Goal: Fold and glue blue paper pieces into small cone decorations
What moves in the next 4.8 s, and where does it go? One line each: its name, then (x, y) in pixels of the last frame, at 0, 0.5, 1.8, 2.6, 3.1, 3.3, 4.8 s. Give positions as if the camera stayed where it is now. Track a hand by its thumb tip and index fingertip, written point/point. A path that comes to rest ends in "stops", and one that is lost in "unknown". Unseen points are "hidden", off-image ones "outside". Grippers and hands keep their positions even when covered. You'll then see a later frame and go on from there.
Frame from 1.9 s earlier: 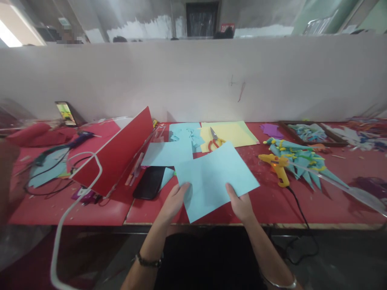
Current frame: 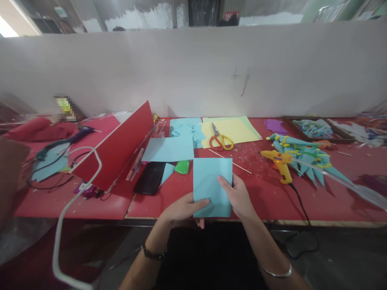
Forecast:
light blue paper sheet: (212, 187) (214, 187) (208, 196) (208, 202) (208, 197) (208, 194) (211, 205)
left hand: (212, 200)/(209, 213) (210, 196)/(209, 206) (207, 200)/(199, 212) (206, 187)/(209, 183) (205, 183)/(206, 183) (204, 182)/(205, 186) (190, 175)/(195, 167)
right hand: (218, 177)/(215, 174) (219, 177)/(216, 174) (248, 170)/(237, 175) (222, 179)/(226, 193) (217, 181)/(213, 185) (218, 178)/(216, 188) (219, 180)/(218, 192)

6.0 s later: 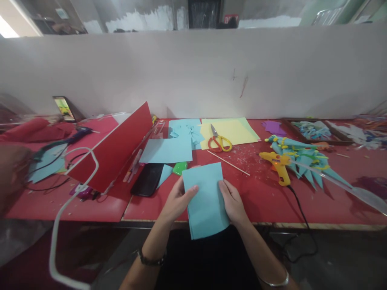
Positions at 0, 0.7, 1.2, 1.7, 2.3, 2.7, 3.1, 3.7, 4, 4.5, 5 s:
light blue paper sheet: (206, 200) (203, 192) (200, 195) (207, 194) (208, 192) (201, 185) (206, 185) (204, 187) (210, 209) (205, 193) (205, 192)
left hand: (199, 185)/(198, 173) (195, 181)/(195, 190) (196, 179)/(197, 186) (201, 180)/(201, 189) (201, 205)/(196, 218) (185, 190)/(186, 183) (187, 195)/(183, 182) (191, 200)/(178, 177) (193, 215)/(201, 212) (192, 205)/(187, 214) (189, 200)/(183, 212)
right hand: (219, 181)/(210, 183) (209, 185)/(216, 166) (206, 187)/(207, 173) (218, 179)/(211, 180) (223, 179)/(225, 162) (220, 184)/(219, 171) (220, 188)/(222, 174) (224, 193)/(220, 189) (227, 206)/(219, 206) (223, 194)/(229, 206) (221, 191)/(230, 204)

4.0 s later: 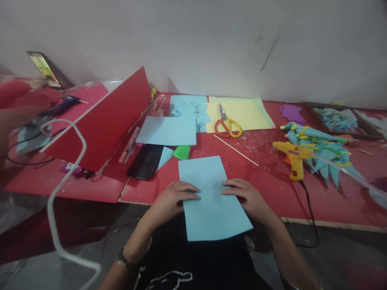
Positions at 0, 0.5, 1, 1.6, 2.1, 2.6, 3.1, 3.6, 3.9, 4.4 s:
light blue paper sheet: (210, 197) (207, 180) stops
left hand: (192, 203)/(201, 200) (192, 191)/(186, 200) (189, 187)/(182, 197) (185, 184)/(181, 196) (184, 181)/(182, 192) (186, 182)/(182, 179) (226, 208)/(226, 182) (224, 224)/(229, 191) unknown
right hand: (230, 196)/(221, 194) (226, 184)/(231, 195) (224, 180)/(232, 193) (224, 178)/(231, 191) (224, 178)/(230, 190) (225, 178)/(229, 190) (227, 177)/(230, 185) (228, 175)/(231, 186) (227, 177)/(232, 189) (227, 178)/(232, 188)

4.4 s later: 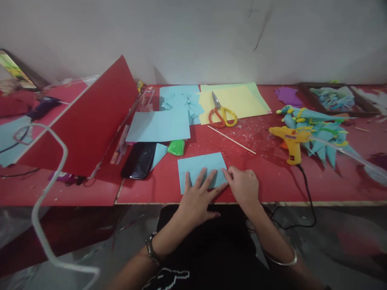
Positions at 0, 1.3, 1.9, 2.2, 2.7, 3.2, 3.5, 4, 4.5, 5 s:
light blue paper sheet: (202, 172) (203, 171) (204, 172) (203, 172) (203, 166) (210, 177) (212, 174) (211, 173) (210, 194) (216, 196)
left hand: (220, 214)/(228, 183) (167, 208)/(184, 194) (168, 212)/(183, 196) (179, 201)/(183, 195) (193, 185)/(199, 178) (207, 179)/(204, 176) (200, 178)/(201, 171) (196, 178)/(190, 181) (209, 172)/(206, 177) (191, 173)/(191, 180)
right hand: (224, 170)/(230, 178) (196, 206)/(191, 193) (236, 191)/(231, 184) (218, 190)/(215, 176) (218, 177)/(211, 176) (217, 174)/(212, 178) (231, 166)/(224, 169) (239, 157)/(232, 150) (214, 175)/(213, 177) (227, 172)/(227, 177)

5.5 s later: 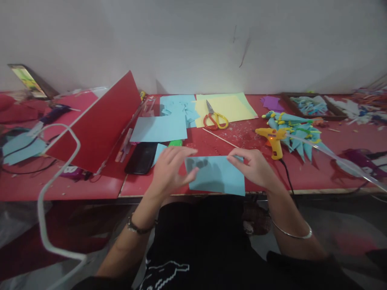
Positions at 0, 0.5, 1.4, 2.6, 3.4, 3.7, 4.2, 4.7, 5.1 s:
light blue paper sheet: (215, 175) (217, 173) (208, 165) (213, 164) (209, 171) (209, 171) (213, 171) (211, 175) (204, 182)
left hand: (193, 164)/(195, 154) (214, 196)/(216, 156) (220, 186)/(211, 151) (214, 182)/(210, 174) (214, 188)/(211, 173) (215, 187)/(210, 177) (211, 185)/(214, 173) (193, 156)/(191, 141) (189, 146)/(189, 160)
right hand: (229, 158)/(230, 164) (218, 148)/(216, 150) (208, 181)/(219, 133) (210, 182)/(210, 161) (212, 187)/(209, 169) (211, 192)/(209, 171) (212, 174)/(208, 170) (216, 175)/(206, 176) (224, 163)/(218, 170)

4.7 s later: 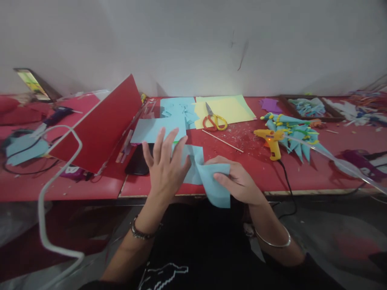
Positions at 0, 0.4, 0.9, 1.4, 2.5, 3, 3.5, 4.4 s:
light blue paper sheet: (209, 175) (202, 182) (203, 179) (203, 179) (213, 156) (202, 165) (245, 159) (242, 162)
light blue paper half-sheet: hidden hidden hidden hidden hidden hidden (153, 157) (208, 134)
left hand: (192, 156)/(190, 142) (188, 146)/(188, 161) (187, 147)/(174, 164) (185, 146)/(173, 162) (176, 157)/(174, 166) (157, 153)/(153, 170) (126, 151)/(132, 161) (195, 150)/(190, 137)
right hand: (214, 175)/(204, 176) (222, 163)/(216, 170) (225, 156)/(230, 171) (225, 155)/(229, 170) (246, 144)/(242, 159) (241, 146)/(243, 161) (268, 142)/(258, 148) (263, 147)/(256, 148)

